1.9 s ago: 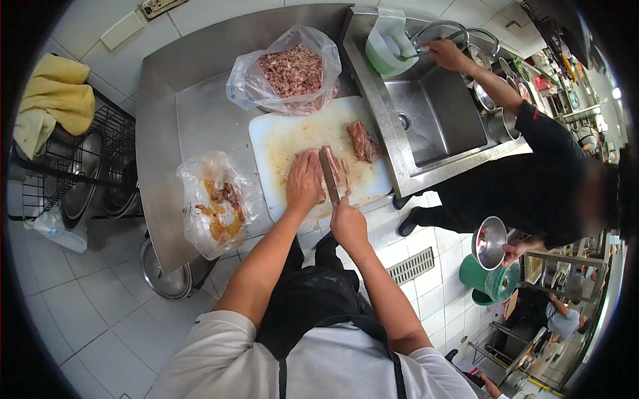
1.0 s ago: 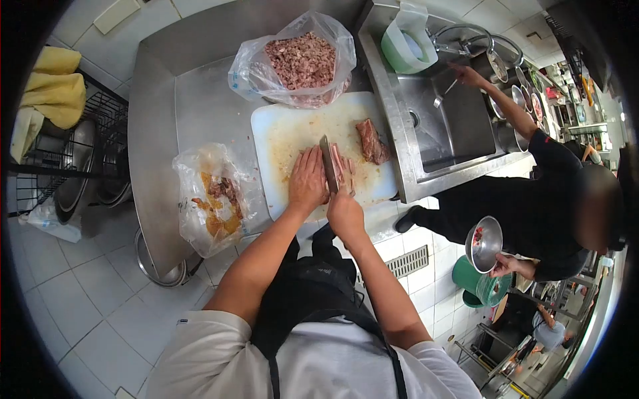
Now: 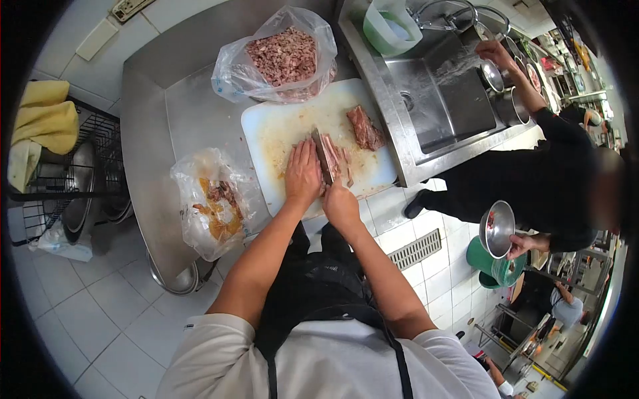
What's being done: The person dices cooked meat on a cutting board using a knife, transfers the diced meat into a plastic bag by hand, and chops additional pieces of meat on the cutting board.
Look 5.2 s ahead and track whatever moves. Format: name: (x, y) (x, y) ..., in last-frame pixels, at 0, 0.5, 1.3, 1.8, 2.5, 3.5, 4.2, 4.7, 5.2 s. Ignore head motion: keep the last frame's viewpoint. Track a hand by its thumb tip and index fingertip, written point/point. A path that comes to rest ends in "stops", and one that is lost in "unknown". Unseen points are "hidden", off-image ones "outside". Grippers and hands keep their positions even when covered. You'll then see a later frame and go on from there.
kitchen knife: (323, 160) (337, 205) (323, 172) (322, 170) (316, 146) (334, 173) (316, 148) (332, 178) (319, 168)
left hand: (317, 163)/(311, 143) (318, 162)/(313, 142) (312, 166)/(307, 144) (314, 165)/(308, 144) (314, 163)/(309, 143) (310, 148)/(305, 132) (310, 148)/(307, 135) (304, 154)/(303, 139) (310, 161)/(305, 145)
right hand: (330, 190)/(334, 190) (350, 236)/(356, 237) (332, 201)/(338, 200) (333, 203)/(336, 201) (323, 177)/(329, 171) (342, 207)/(348, 206) (328, 180)/(331, 176) (341, 213)/(346, 211) (328, 197)/(334, 195)

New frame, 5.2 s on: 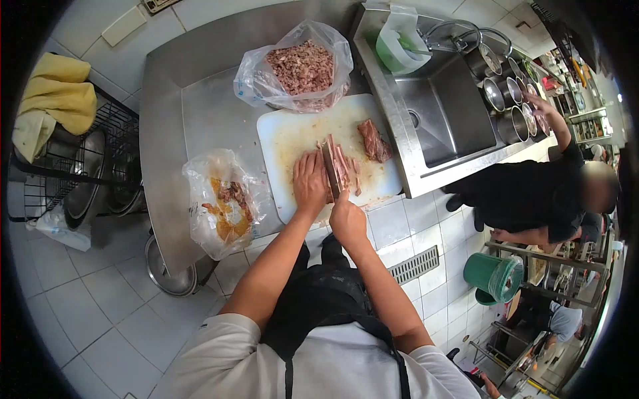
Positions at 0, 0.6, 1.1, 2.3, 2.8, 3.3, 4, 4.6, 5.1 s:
kitchen knife: (330, 175) (332, 178) (332, 182) (329, 178) (328, 174) (331, 192) (329, 178) (326, 165) (327, 165)
right hand: (338, 203)/(343, 202) (339, 203)/(344, 199) (337, 212)/(341, 207) (337, 210)/(341, 208) (338, 204)/(342, 198) (337, 220)/(341, 218) (337, 210)/(341, 208) (330, 194)/(336, 191) (330, 194)/(336, 193)

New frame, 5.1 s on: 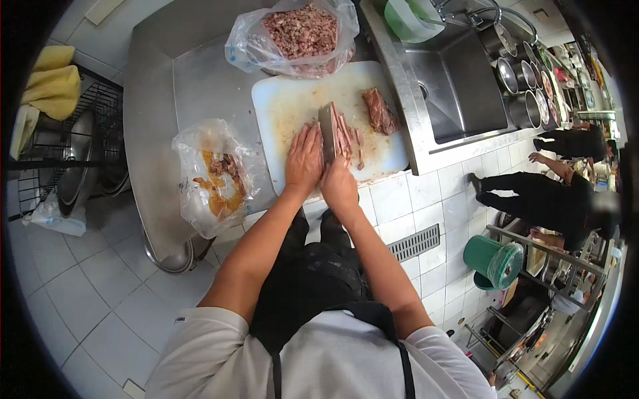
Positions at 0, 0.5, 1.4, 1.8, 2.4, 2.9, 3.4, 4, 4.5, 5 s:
kitchen knife: (327, 136) (339, 192) (326, 151) (324, 141) (328, 166) (325, 142) (336, 196) (324, 154) (323, 150) (322, 149)
right hand: (330, 167)/(336, 166) (352, 224)/(358, 222) (332, 185)/(337, 182) (328, 174)/(337, 164) (334, 197)/(338, 195) (328, 172)/(335, 167) (345, 227)/(352, 227) (331, 190)/(335, 189) (325, 181)/(332, 182) (325, 182)/(336, 167)

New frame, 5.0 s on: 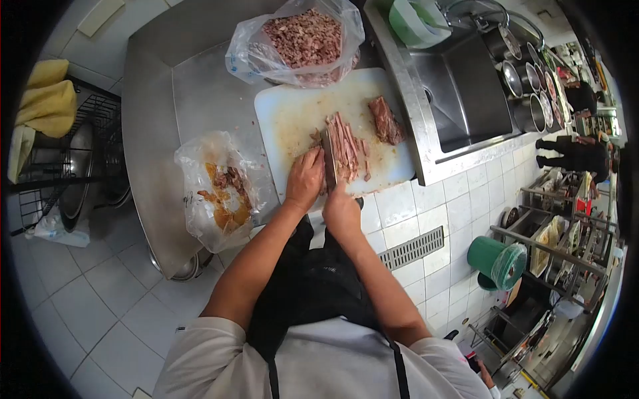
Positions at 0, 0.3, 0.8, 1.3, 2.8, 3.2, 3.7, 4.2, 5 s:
kitchen knife: (329, 162) (332, 182) (339, 184) (329, 169) (338, 200) (337, 182) (333, 180) (326, 172) (333, 191)
left hand: (322, 166)/(321, 151) (323, 166)/(322, 150) (316, 171)/(315, 160) (315, 167)/(314, 157) (321, 171)/(318, 149) (318, 167)/(312, 155) (316, 165)/(311, 155) (319, 167)/(316, 152) (311, 166)/(307, 164)
right hand: (332, 195)/(343, 179) (340, 218)/(344, 213) (347, 219)/(353, 222) (335, 202)/(341, 203) (353, 232)/(356, 231) (348, 213)/(353, 214) (341, 213)/(346, 214) (329, 203)/(333, 203) (341, 223)/(347, 224)

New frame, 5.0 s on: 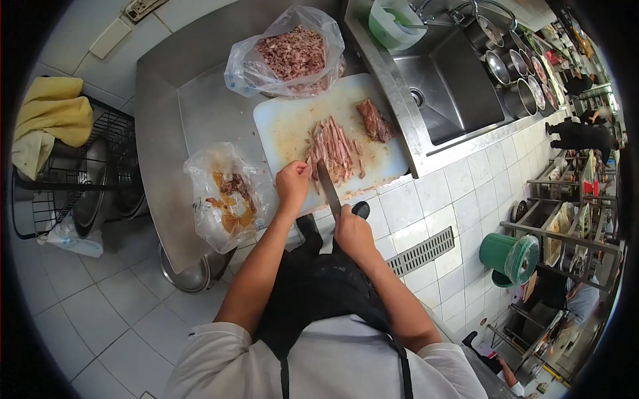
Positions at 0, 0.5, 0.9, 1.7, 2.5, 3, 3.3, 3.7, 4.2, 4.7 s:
kitchen knife: (329, 188) (328, 183) (327, 188) (320, 167) (315, 147) (328, 190) (333, 185) (317, 169) (309, 151) (319, 176)
left hand: (308, 168)/(305, 167) (312, 168)/(308, 162) (313, 159)/(305, 158) (308, 165)/(308, 152) (308, 165)/(308, 155) (306, 161)/(307, 151) (304, 160)/(304, 152) (305, 159)/(303, 154) stops
right hand: (338, 218)/(345, 218) (339, 214)/(345, 214) (340, 218)/(346, 218) (332, 199)/(336, 193) (322, 182)/(326, 176) (342, 222)/(344, 218) (347, 221)/(351, 218) (328, 201)/(332, 198) (321, 186)/(324, 181) (332, 207)/(336, 203)

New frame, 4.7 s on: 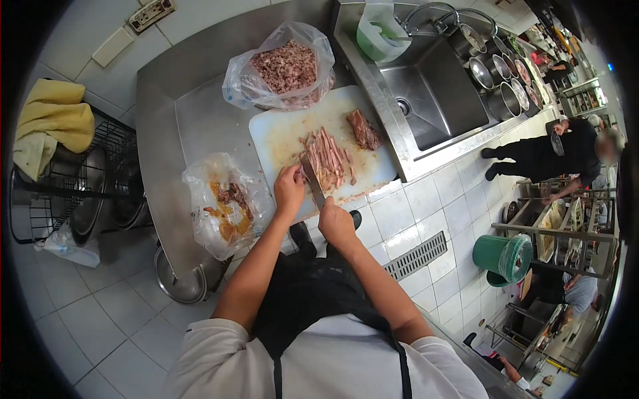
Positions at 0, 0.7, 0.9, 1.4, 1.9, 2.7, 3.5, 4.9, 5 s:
kitchen knife: (313, 184) (320, 193) (356, 182) (342, 170) (364, 173) (377, 168) (359, 161) stops
cooked meat sliced into strips: (324, 162) (322, 161) (320, 163) (319, 156) (321, 150) (304, 164) (312, 163) stops
left hand: (300, 176)/(298, 166) (303, 185)/(302, 176) (305, 179)/(295, 164) (332, 168)/(304, 150) (330, 164)/(320, 143) (344, 144)/(343, 135) (339, 165)/(313, 140) (342, 172)/(334, 144) (342, 177)/(334, 144)
right hand: (326, 213)/(330, 208) (333, 215)/(339, 212) (359, 211)/(367, 214) (348, 203)/(352, 201) (374, 205)/(378, 203) (390, 196)/(395, 196) (373, 188)/(377, 189) stops

